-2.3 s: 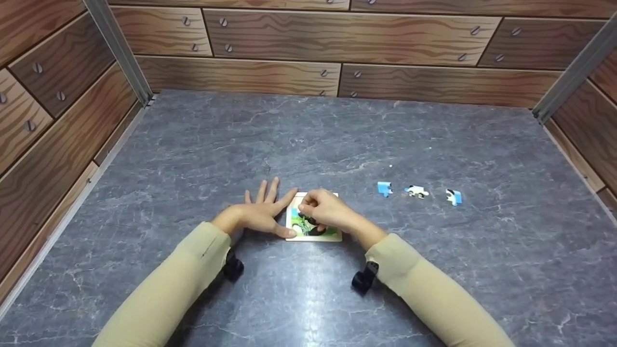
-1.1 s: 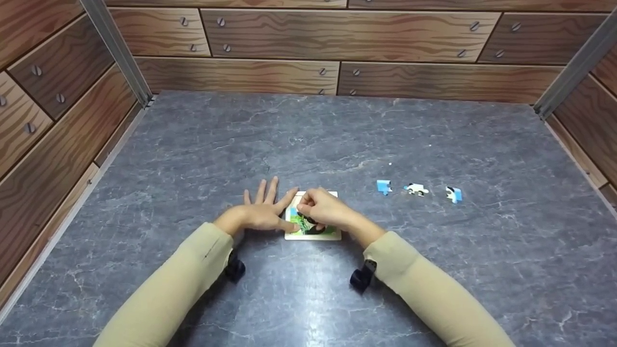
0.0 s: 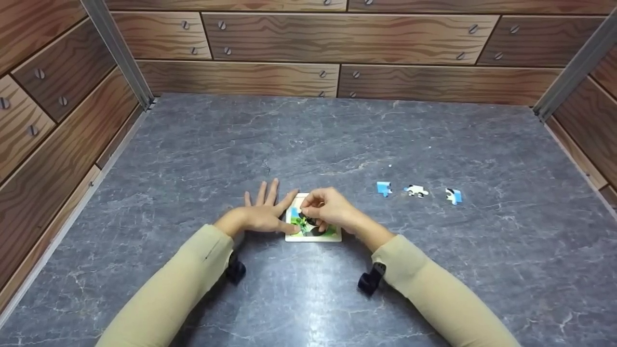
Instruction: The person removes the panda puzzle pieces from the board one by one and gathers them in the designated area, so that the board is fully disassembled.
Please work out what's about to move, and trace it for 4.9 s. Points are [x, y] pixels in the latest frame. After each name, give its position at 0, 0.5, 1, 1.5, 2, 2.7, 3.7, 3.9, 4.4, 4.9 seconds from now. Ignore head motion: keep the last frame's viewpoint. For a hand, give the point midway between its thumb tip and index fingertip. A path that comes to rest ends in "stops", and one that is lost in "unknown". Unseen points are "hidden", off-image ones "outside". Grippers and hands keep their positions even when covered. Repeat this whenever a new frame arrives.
blue, green and black edge puzzle piece: [301, 215] [332, 214] [378, 215] [393, 216] [391, 217] hidden [391, 217] stops
right hand: [312, 216] [342, 215] [388, 216] [402, 216] [402, 213] [377, 229] [326, 213] [325, 211] stops

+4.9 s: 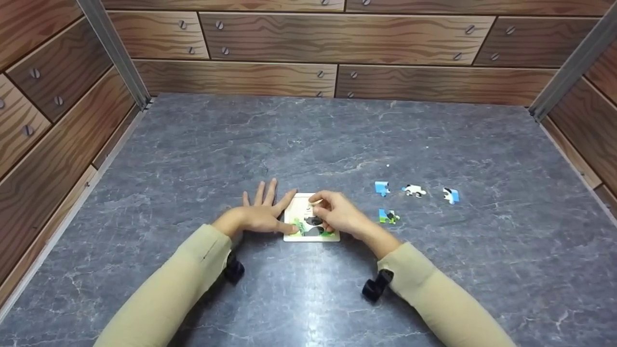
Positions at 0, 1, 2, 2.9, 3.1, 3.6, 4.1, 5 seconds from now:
black and white four-tab puzzle piece: [312, 217] [313, 217] [312, 215] [354, 211] [379, 211] [423, 220] stops
right hand: [320, 211] [320, 210] [322, 209] [363, 209] [388, 209] [433, 217] [435, 215] [365, 213]

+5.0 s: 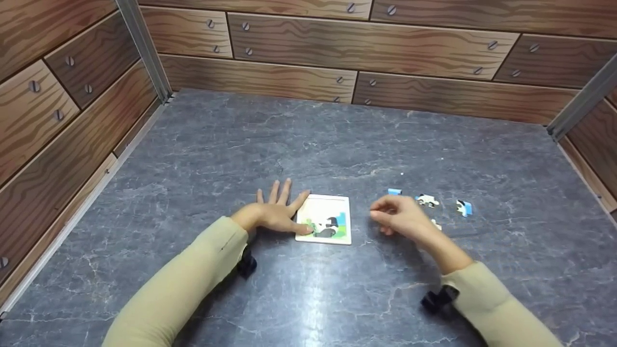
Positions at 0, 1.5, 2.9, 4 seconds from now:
left hand: [319, 212] [319, 212] [320, 212] [334, 212]
right hand: [377, 218] [350, 226] [349, 221] [351, 221]

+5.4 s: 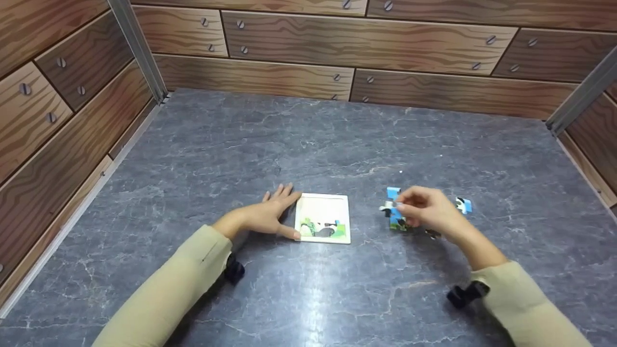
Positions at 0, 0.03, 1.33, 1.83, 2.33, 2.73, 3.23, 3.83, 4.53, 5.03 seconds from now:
blue, black and white edge puzzle piece: [392, 210] [395, 210] [475, 231] stops
right hand: [402, 211] [405, 211] [481, 228] [485, 227] [481, 231] [456, 232] [412, 229] [366, 228] [331, 224] [319, 222]

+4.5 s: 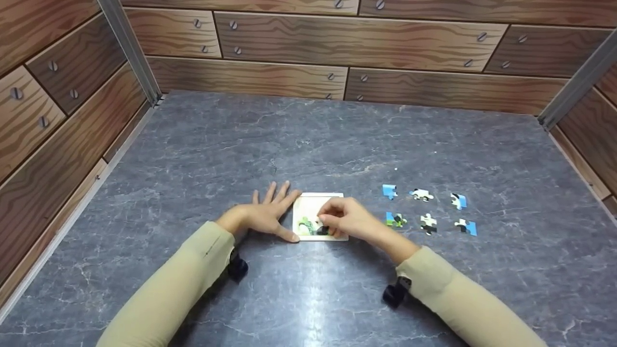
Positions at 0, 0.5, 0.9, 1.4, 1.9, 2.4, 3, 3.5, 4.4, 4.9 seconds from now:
green and white corner puzzle piece: [305, 227] [305, 227] [305, 228] [306, 227] [306, 227] [314, 225] [362, 232] [393, 245] [399, 250] [398, 252]
right hand: [327, 222] [316, 221] [314, 224] [314, 222] [316, 222] [323, 218] [369, 226] [400, 239] [402, 236] [385, 232]

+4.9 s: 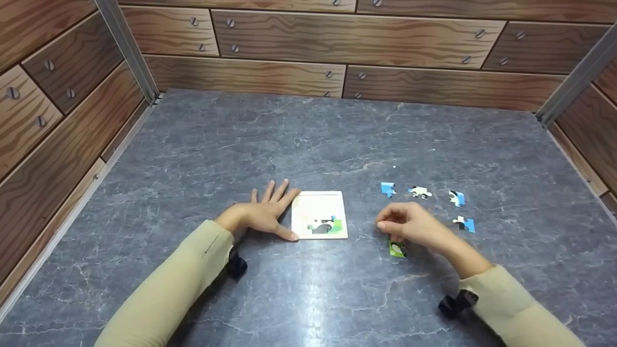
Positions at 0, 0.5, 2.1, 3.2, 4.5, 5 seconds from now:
right hand: [384, 230] [355, 225] [328, 233] [327, 233] [332, 224] [341, 223]

